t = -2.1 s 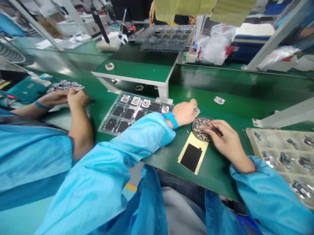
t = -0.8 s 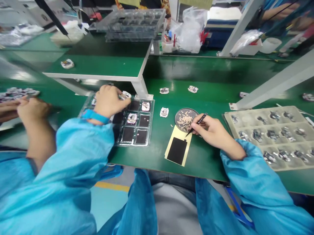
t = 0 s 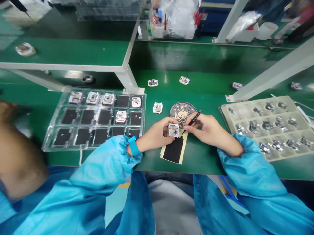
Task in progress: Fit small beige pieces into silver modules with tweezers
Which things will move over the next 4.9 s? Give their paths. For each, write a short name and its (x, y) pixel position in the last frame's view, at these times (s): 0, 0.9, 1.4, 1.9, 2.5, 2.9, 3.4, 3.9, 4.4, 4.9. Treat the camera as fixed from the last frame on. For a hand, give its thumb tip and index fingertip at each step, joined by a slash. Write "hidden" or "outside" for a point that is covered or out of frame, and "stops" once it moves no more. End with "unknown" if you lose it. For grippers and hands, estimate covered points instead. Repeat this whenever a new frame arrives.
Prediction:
black tweezers: (191, 122) (199, 123) (198, 124) (198, 123) (197, 123) (196, 124) (196, 125) (267, 123) (273, 122) (186, 116)
silver module: (174, 130) (172, 132) (172, 132) (173, 131) (171, 131) (170, 130) (167, 123) (168, 127) (167, 134) (164, 122)
left hand: (174, 140)/(179, 126) (175, 131)/(179, 127) (176, 131)/(179, 127) (177, 127)/(180, 124) (176, 125)/(179, 122) (175, 124)/(179, 121) (170, 117)/(173, 114) (175, 124)/(172, 118) (176, 124)/(173, 126) (164, 114)/(171, 112)
right hand: (184, 128)/(187, 126) (187, 129)/(189, 127) (186, 130)/(186, 129) (188, 129)/(189, 126) (188, 130)/(189, 126) (187, 130)/(188, 128) (190, 130)/(191, 130) (258, 125)/(260, 124) (252, 124)/(262, 127) (173, 122)/(176, 129)

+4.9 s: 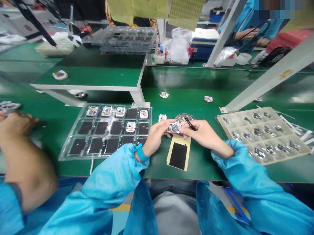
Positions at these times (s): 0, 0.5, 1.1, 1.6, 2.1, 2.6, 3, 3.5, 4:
black tweezers: (189, 123) (188, 124) (193, 123) (193, 124) (190, 125) (187, 123) (191, 124) (192, 124) (187, 129)
silver module: (174, 127) (177, 126) (179, 125) (181, 125) (180, 126) (178, 126) (178, 127) (179, 129) (176, 128)
left hand: (171, 122)/(176, 121) (175, 127)/(178, 121) (179, 132)/(178, 120) (181, 133)/(180, 122) (179, 131)/(180, 122) (178, 130)/(176, 122) (179, 130)/(178, 123) (178, 131)/(179, 124) (176, 130)/(179, 124)
right hand: (179, 129)/(182, 135) (179, 129)/(183, 136) (180, 128)/(185, 129) (181, 130)/(182, 125) (178, 128)/(178, 127) (174, 128)/(178, 126) (180, 126)/(179, 123) (183, 126)/(182, 126) (180, 131)/(179, 129)

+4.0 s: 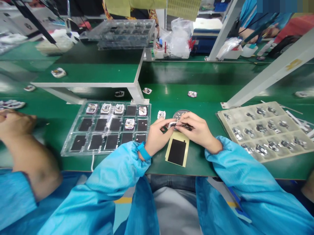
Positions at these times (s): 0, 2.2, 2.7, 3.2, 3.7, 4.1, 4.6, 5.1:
black tweezers: (184, 126) (193, 128) (197, 125) (204, 125) (201, 132) (197, 134) stops
silver module: (173, 125) (166, 94) (158, 95) stops
silver module: (147, 91) hidden (174, 140) (172, 136) (175, 137) stops
left hand: (174, 127)/(177, 121) (168, 102)/(165, 92) (170, 147)/(182, 133) (177, 141)/(179, 138) (177, 141)/(178, 137) (175, 140)/(178, 138) stops
right hand: (178, 128)/(177, 126) (187, 133)/(188, 132) (189, 131)/(191, 130) (194, 131)/(195, 130) (189, 137)/(190, 135) (186, 139)/(187, 138) stops

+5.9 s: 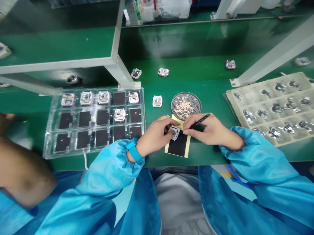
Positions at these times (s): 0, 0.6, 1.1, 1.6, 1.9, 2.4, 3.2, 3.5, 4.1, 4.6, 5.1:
black tweezers: (197, 123) (196, 122) (201, 121) (300, 92) (275, 105) (260, 112) (192, 115) (191, 112) (192, 113) (186, 113) (192, 106)
silver module: (174, 132) (173, 132) (171, 129) (170, 123) (172, 130) (170, 131) (174, 116) (175, 117) (174, 116) (172, 117) (175, 112)
left hand: (172, 131)/(179, 127) (171, 131)/(179, 127) (172, 127)/(172, 121) (175, 124)/(172, 114) (180, 130)/(172, 125) (180, 126)/(174, 126) (171, 122)/(174, 108) (176, 125)/(175, 108) (175, 123)/(174, 110) (174, 122)/(175, 113) (177, 116)/(174, 108)
right hand: (185, 132)/(185, 130) (184, 132)/(184, 130) (192, 130)/(193, 127) (280, 90)/(264, 100) (261, 111)/(263, 110) (251, 116)/(257, 115) (179, 120)/(181, 124) (178, 117)/(182, 125) (176, 119)/(184, 120) (172, 121)/(174, 120) (174, 116)/(180, 115)

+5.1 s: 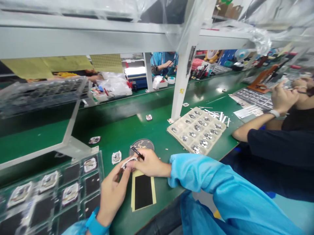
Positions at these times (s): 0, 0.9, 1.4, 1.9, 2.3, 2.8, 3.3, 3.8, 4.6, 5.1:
black tweezers: (138, 153) (140, 156) (137, 157) (188, 111) (161, 128) (150, 140) (144, 157) (146, 153) (156, 144) (148, 157)
silver module: (129, 163) (130, 165) (132, 164) (134, 163) (133, 166) (128, 166) (125, 169) (127, 163) (115, 146) (109, 137)
silver module with purple rim: (149, 117) (149, 117) (149, 117) (149, 117) (149, 117) (149, 117) (149, 117) (149, 117) (134, 126) (126, 167)
left hand: (132, 166)/(131, 158) (134, 166)/(129, 165) (134, 165)/(130, 162) (136, 164)/(133, 163) (135, 166)/(133, 162) (133, 165)/(134, 159) (134, 166)/(135, 160) (130, 163)/(131, 157) (138, 127)/(134, 124) (135, 177)/(132, 155)
right hand: (122, 169)/(133, 164) (131, 168)/(134, 160) (134, 164)/(136, 160) (182, 104)/(178, 109) (153, 126)/(156, 129) (144, 144)/(146, 147) (136, 162)/(136, 159) (139, 158)/(141, 157) (150, 136)/(154, 149) (143, 165)/(144, 164)

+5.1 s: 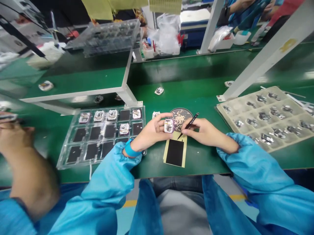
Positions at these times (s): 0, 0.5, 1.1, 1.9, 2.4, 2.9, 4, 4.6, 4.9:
black tweezers: (188, 125) (189, 125) (192, 124) (193, 123) (194, 123) (257, 98) (184, 121) stops
silver module with purple rim: (169, 125) (174, 139) (176, 140) (176, 140) (175, 134) (170, 130) (172, 125) (174, 126) (175, 127)
left hand: (174, 138)/(173, 117) (178, 136)/(177, 134) (177, 138)/(178, 133) (177, 136)/(179, 133) (175, 129)/(177, 126) (176, 133)/(170, 124) (168, 130)/(171, 118) (173, 133)/(174, 118) (174, 132)/(175, 119)
right hand: (182, 131)/(182, 130) (184, 130)/(184, 130) (184, 131)/(183, 130) (184, 131)/(184, 129) (187, 130)/(186, 129) (245, 99)/(241, 104) (175, 127)/(180, 133) (176, 126)/(183, 134) (176, 125)/(184, 134)

